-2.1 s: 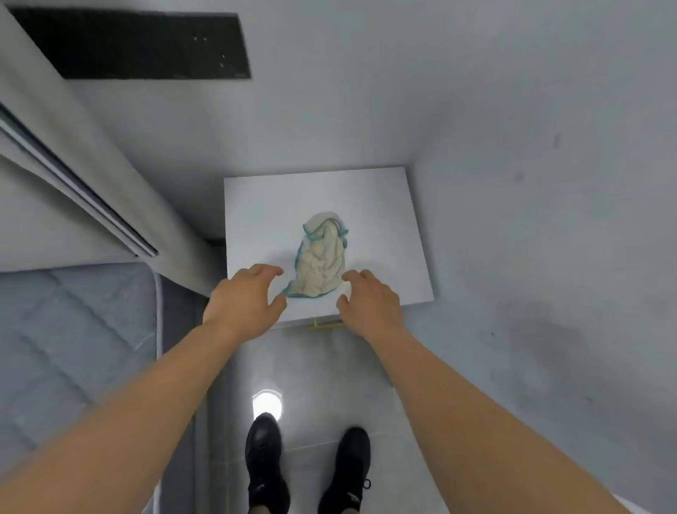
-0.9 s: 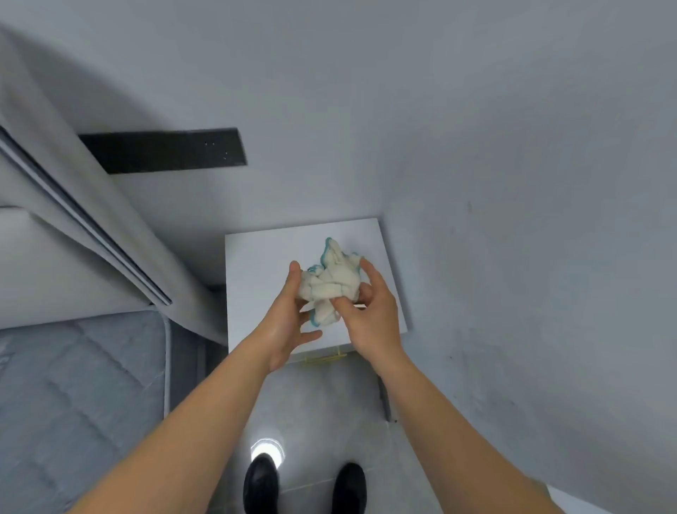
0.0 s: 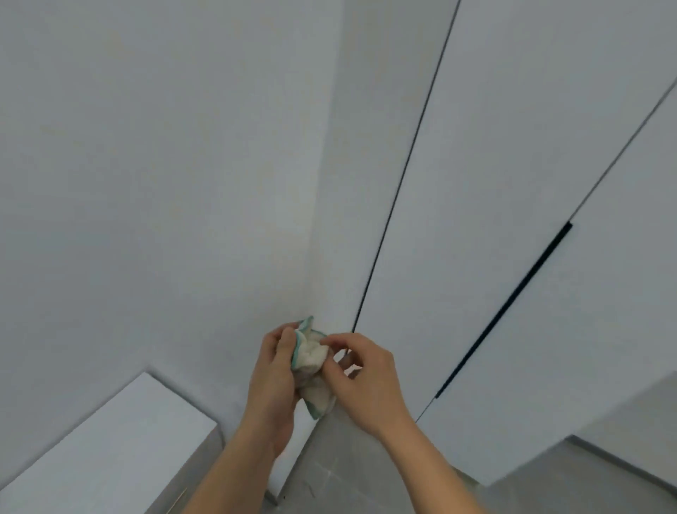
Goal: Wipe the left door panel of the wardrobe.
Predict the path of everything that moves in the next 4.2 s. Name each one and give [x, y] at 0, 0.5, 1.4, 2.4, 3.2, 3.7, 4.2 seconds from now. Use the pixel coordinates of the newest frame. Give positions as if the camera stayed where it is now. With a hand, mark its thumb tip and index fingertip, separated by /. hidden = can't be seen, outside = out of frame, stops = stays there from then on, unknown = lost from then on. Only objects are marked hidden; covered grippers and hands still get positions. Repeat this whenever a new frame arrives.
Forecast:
white rag with teal trim: [311, 364] [574, 310] outside outside outside outside outside
left hand: [291, 332]/[303, 329] [552, 279]/[558, 288] outside outside outside outside outside
right hand: [324, 354]/[319, 342] [565, 320]/[571, 307] outside outside outside outside outside

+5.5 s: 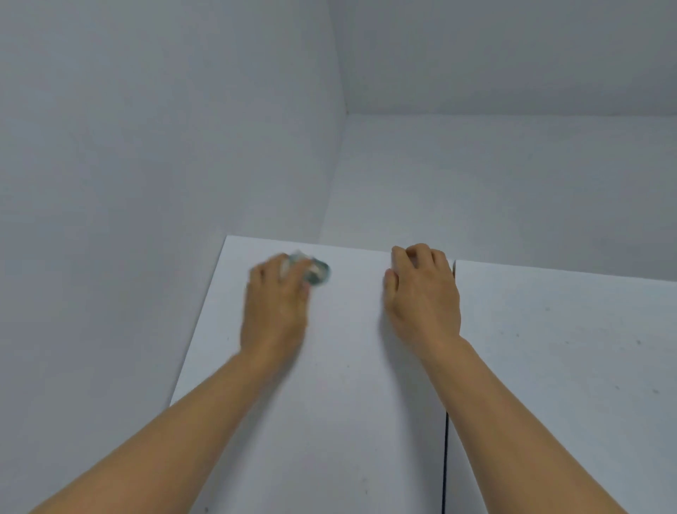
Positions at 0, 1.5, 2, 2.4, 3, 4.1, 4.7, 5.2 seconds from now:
white rag with teal trim: [306, 269] [388, 319] [429, 313] [440, 308] [428, 385] [322, 343] [265, 372] [234, 298]
left hand: [300, 282]/[305, 262] [384, 321]/[390, 306] [443, 340]/[436, 325] [450, 320]/[447, 311] [441, 409]/[444, 402] [334, 356]/[335, 348] [278, 388]/[281, 377] [237, 313]/[241, 301]
right hand: [397, 270]/[399, 258] [467, 257]/[441, 253] [454, 253]/[444, 262] [465, 260]/[448, 266] [448, 257]/[448, 259] [470, 439]/[417, 376] [325, 382]/[336, 332] [320, 383]/[331, 338]

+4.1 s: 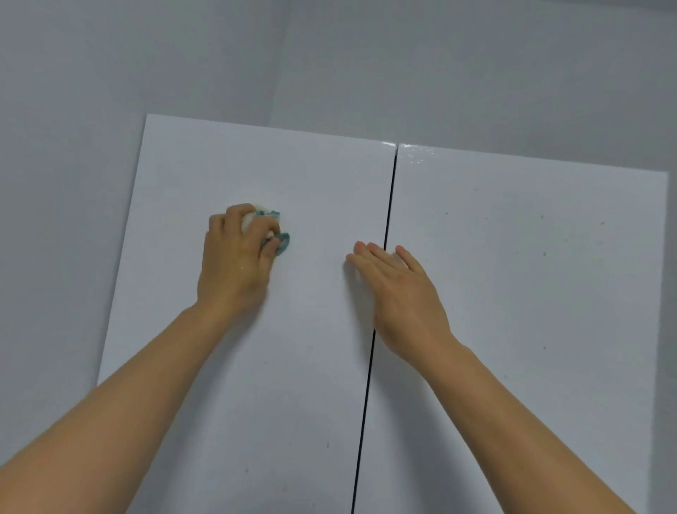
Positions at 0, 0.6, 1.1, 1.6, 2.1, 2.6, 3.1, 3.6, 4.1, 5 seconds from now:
white rag with teal trim: [266, 228] [209, 257] [166, 186] [173, 186] [142, 368] [194, 226] [221, 336] [265, 399] [313, 379] [318, 253]
left hand: [278, 239]/[279, 233] [224, 270]/[227, 261] [171, 201]/[174, 188] [172, 197]/[177, 186] [154, 387]/[162, 372] [193, 221]/[199, 219] [235, 342]/[240, 331] [281, 415]/[280, 403] [324, 394]/[325, 381] [322, 258]/[318, 234]
right hand: [398, 300]/[357, 254] [270, 261]/[280, 218] [265, 263]/[275, 224] [263, 261]/[274, 221] [260, 263]/[274, 221] [308, 281]/[294, 238] [344, 303]/[330, 264] [363, 302]/[331, 263] [361, 304]/[329, 266] [357, 399]/[373, 419]

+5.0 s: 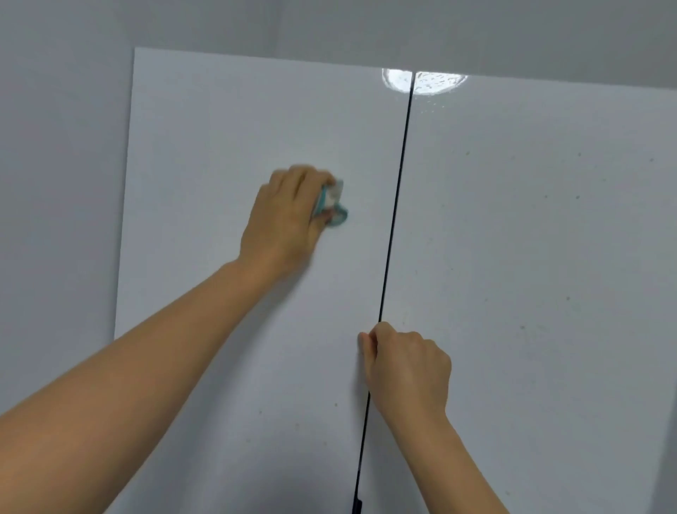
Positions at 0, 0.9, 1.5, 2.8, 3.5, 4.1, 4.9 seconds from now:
white rag with teal trim: [327, 201] [374, 290] [218, 300] [146, 382] [311, 444] [306, 384] [331, 424]
left hand: [331, 206]/[327, 180] [382, 305]/[386, 285] [226, 313]/[222, 293] [154, 393]/[155, 376] [317, 462]/[331, 460] [308, 387]/[319, 371] [331, 432]/[350, 428]
right hand: [367, 350]/[383, 368] [422, 314]/[415, 322] [346, 294]/[358, 250] [277, 330]/[274, 277] [323, 315]/[317, 278] [314, 321]/[315, 287] [367, 324]/[353, 288]

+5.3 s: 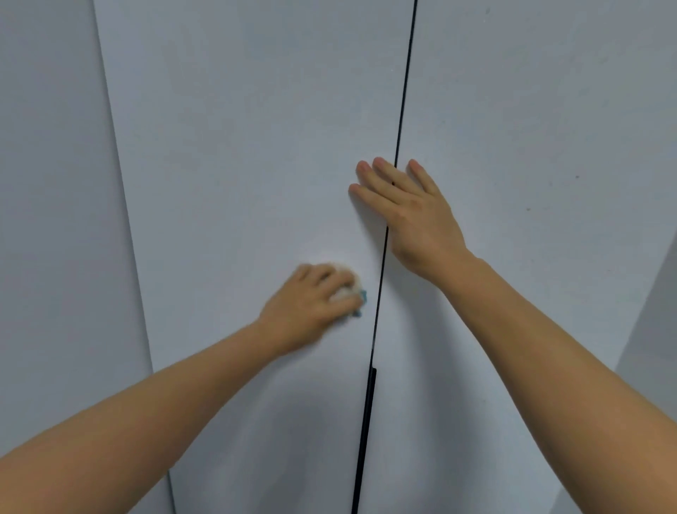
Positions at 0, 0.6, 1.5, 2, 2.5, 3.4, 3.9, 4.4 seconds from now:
white rag with teal trim: [342, 288] [300, 294] [162, 263] [172, 356] [224, 360] [284, 354] [296, 305] [315, 296]
left hand: [347, 293]/[357, 292] [303, 308]/[316, 298] [161, 287]/[176, 262] [180, 366]/[178, 348] [224, 362]/[225, 345] [287, 359]/[281, 348] [297, 315]/[304, 298] [312, 310]/[322, 294]
right hand: [410, 208]/[364, 177] [387, 214]/[360, 179] [284, 306]/[268, 255] [286, 307]/[268, 257] [336, 323]/[311, 297] [369, 373]/[375, 394] [371, 366]/[382, 387] [374, 365]/[385, 392]

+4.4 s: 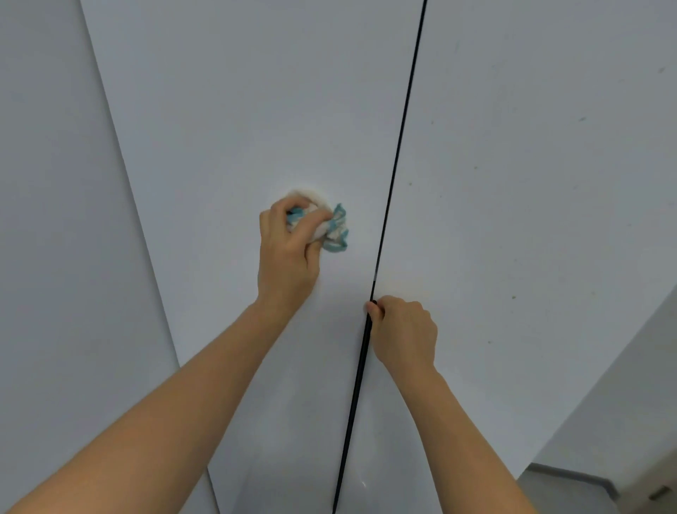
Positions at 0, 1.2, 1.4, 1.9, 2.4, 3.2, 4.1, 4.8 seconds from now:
white rag with teal trim: [316, 220] [263, 265] [266, 291] [183, 312] [189, 315] [192, 336] [251, 354] [290, 307]
left hand: [313, 235]/[324, 218] [258, 278]/[272, 262] [265, 304]/[273, 285] [187, 321]/[173, 305] [190, 318]/[174, 309] [199, 341]/[186, 336] [252, 356]/[237, 349] [306, 325]/[298, 303]
right hand: [377, 299]/[386, 325] [381, 299]/[382, 323] [382, 300]/[383, 325] [381, 300]/[386, 328] [374, 314]/[380, 332] [374, 312]/[377, 334] [373, 310]/[376, 332] [371, 330]/[371, 338]

